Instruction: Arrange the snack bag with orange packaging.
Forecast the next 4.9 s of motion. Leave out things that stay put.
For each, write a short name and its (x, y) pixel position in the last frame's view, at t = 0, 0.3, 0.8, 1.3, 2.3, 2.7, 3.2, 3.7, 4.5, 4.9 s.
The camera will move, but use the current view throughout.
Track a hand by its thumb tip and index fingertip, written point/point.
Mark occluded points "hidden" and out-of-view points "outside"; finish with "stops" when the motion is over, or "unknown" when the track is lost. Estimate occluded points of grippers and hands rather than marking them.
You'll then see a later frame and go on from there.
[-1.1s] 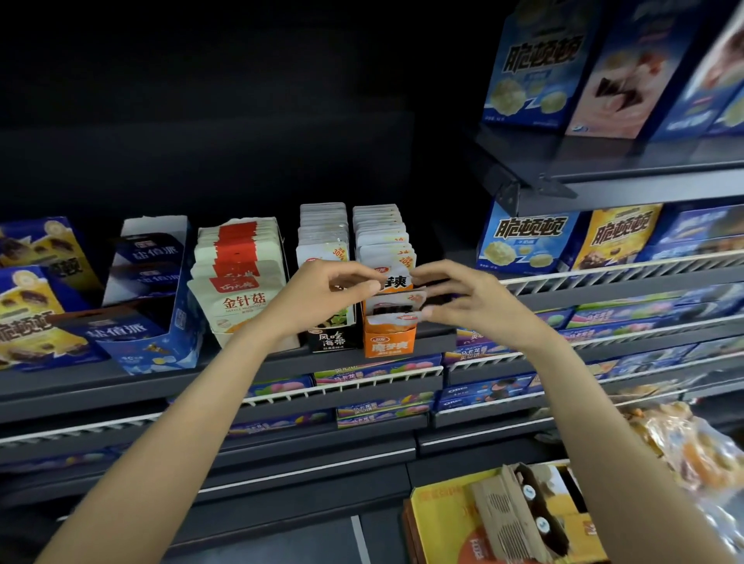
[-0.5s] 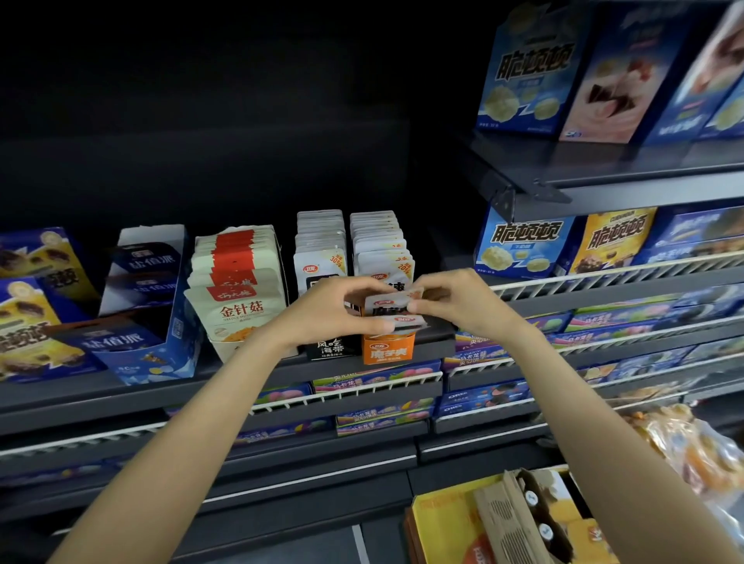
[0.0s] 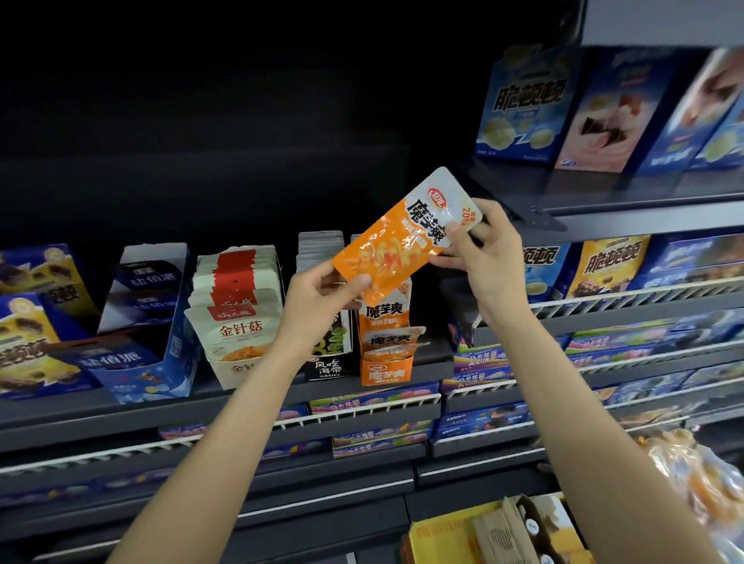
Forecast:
orange konjac snack bag: (406, 236) (394, 258) (382, 272) (395, 277) (382, 313) (382, 318) stops
orange konjac snack bag: (391, 340) (391, 340) (391, 340) (391, 340) (391, 340) (387, 324) (379, 248) (361, 288) (381, 267) (416, 266)
left hand: (369, 277)/(367, 265) (350, 280)/(347, 273) (316, 285)/(317, 285) (336, 284)/(332, 275) (367, 324)/(371, 319) (374, 305)/(374, 297) (321, 274)/(320, 270) (299, 316)/(309, 300) (320, 282)/(325, 306) (354, 296)/(361, 293)
right hand: (449, 222)/(454, 209) (448, 228)/(446, 237) (447, 268)/(438, 271) (460, 259)/(458, 251) (385, 281)/(377, 269) (392, 296)/(393, 286) (445, 229)/(438, 226) (425, 282)/(422, 262) (444, 233)/(444, 248) (477, 230)/(474, 226)

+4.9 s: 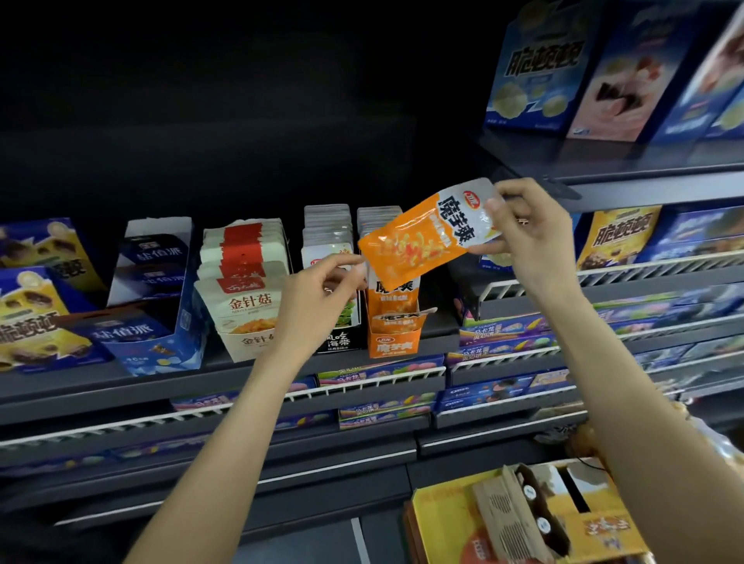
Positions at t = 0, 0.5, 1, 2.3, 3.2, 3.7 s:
orange konjac snack bag: (429, 234) (393, 291) hidden (394, 290) hidden hidden
orange konjac snack bag: (398, 321) (400, 323) (396, 303) (407, 288) (390, 297) (394, 296)
left hand: (364, 267)/(371, 264) (383, 314)/(387, 309) (378, 278)/(377, 278) (357, 293)/(362, 278) (376, 335)/(371, 328) (380, 332)/(374, 326)
right hand: (489, 199)/(486, 194) (393, 269)/(388, 263) (428, 251)/(421, 239) (492, 268)/(470, 263) (395, 258)/(398, 257) (394, 295)/(404, 255)

